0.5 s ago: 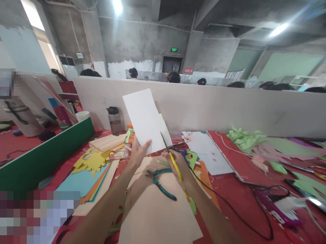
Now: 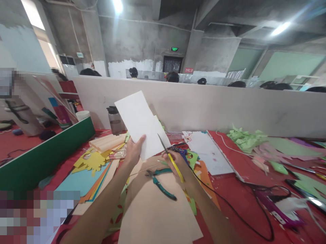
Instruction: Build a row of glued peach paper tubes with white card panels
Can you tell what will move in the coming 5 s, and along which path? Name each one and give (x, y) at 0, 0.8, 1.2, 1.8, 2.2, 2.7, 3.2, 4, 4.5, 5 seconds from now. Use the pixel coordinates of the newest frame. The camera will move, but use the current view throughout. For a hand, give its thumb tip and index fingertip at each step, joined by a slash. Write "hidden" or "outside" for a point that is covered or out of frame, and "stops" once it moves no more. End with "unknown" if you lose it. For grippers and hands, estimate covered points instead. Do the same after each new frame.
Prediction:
left hand: (144, 134)/(142, 132) (145, 135)/(142, 131) (142, 133)/(139, 131) (144, 134)/(140, 129) (143, 135)/(141, 130) (145, 135)/(143, 132) (146, 136)/(144, 134) (147, 137)/(145, 132) (149, 137)/(146, 133) (150, 138)/(148, 134)
right hand: (162, 155)/(166, 160) (161, 155)/(167, 161) (163, 158)/(164, 148) (162, 158)/(162, 147) (163, 158)/(162, 150) (161, 156)/(162, 149) (160, 156)/(163, 152) (159, 157)/(163, 153) (162, 155)/(167, 153) (162, 154)/(166, 153)

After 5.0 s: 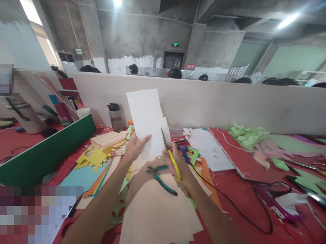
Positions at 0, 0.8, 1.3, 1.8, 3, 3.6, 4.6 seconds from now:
large white card sheet: (147, 124) (146, 127) (146, 128) (147, 128) (151, 130) (152, 130) (153, 133)
left hand: (151, 135)/(149, 131) (148, 132)/(144, 126) (148, 132)/(143, 126) (149, 133)/(144, 127) (152, 135)/(149, 129) (153, 136)/(150, 131) (156, 136)/(151, 131)
right hand: (162, 151)/(167, 150) (162, 151)/(167, 153) (162, 151)/(166, 153) (162, 149)/(164, 151) (163, 148)/(162, 156) stops

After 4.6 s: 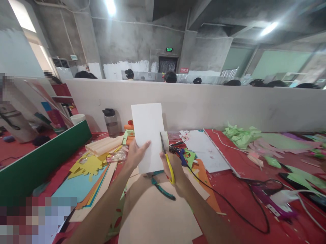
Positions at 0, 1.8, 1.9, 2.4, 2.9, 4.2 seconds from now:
large white card sheet: (149, 137) (168, 131) (173, 130) (167, 131) (140, 124) (148, 126)
yellow and red scissors: (167, 156) (181, 151) (181, 153) (179, 153) hidden hidden
left hand: (151, 141)/(147, 136) (157, 162)/(160, 146) (167, 163)/(168, 147) (158, 146)/(156, 140) (142, 137)/(142, 137) (148, 139)/(147, 137)
right hand: (159, 150)/(161, 160) (173, 144)/(175, 150) (174, 145)/(174, 150) (171, 145)/(174, 147) unknown

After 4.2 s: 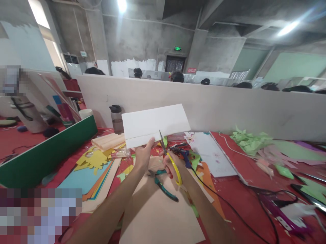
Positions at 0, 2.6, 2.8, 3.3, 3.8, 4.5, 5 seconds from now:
large white card sheet: (155, 125) (161, 127) (160, 128) (142, 124) (141, 136) (151, 153) (143, 141)
yellow and red scissors: hidden hidden (166, 157) (169, 163) (173, 191) stops
narrow white card strip: hidden hidden hidden hidden hidden (171, 136) (172, 163)
left hand: (154, 137)/(153, 136) (159, 141)/(157, 140) (159, 142)/(157, 141) (145, 133)/(144, 133) (155, 139)/(154, 137) (146, 147)/(145, 145) (137, 139)/(135, 141)

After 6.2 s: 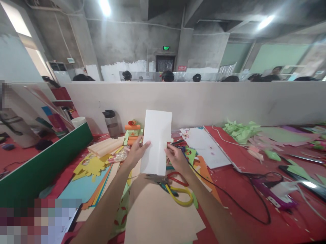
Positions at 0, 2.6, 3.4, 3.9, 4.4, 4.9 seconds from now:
large white card sheet: (156, 142) (193, 141) stops
narrow white card strip: (162, 157) hidden (182, 155) (176, 154) (174, 151) (170, 153)
left hand: (151, 141)/(149, 141) (152, 162)/(150, 163) unknown

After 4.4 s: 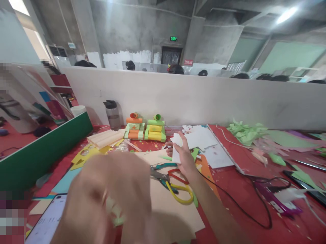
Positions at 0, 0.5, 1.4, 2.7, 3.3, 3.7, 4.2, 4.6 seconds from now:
narrow white card strip: (177, 148) (173, 150) (188, 145) (169, 144) (169, 144) (171, 146) stops
row of peach paper tubes: (106, 138) (105, 136) (143, 138) (144, 153) stops
left hand: (124, 207)/(146, 192) (110, 145)/(111, 139) (135, 135)/(135, 127) (140, 156)/(147, 144) (143, 152)/(144, 141) (146, 153)/(147, 143) (147, 148)/(144, 140) (145, 144)/(142, 141)
right hand: (173, 144)/(178, 133) (168, 145)/(169, 141) (188, 137)/(184, 136) (172, 143)/(177, 136) (173, 145)/(177, 142) (174, 145)/(177, 143) stops

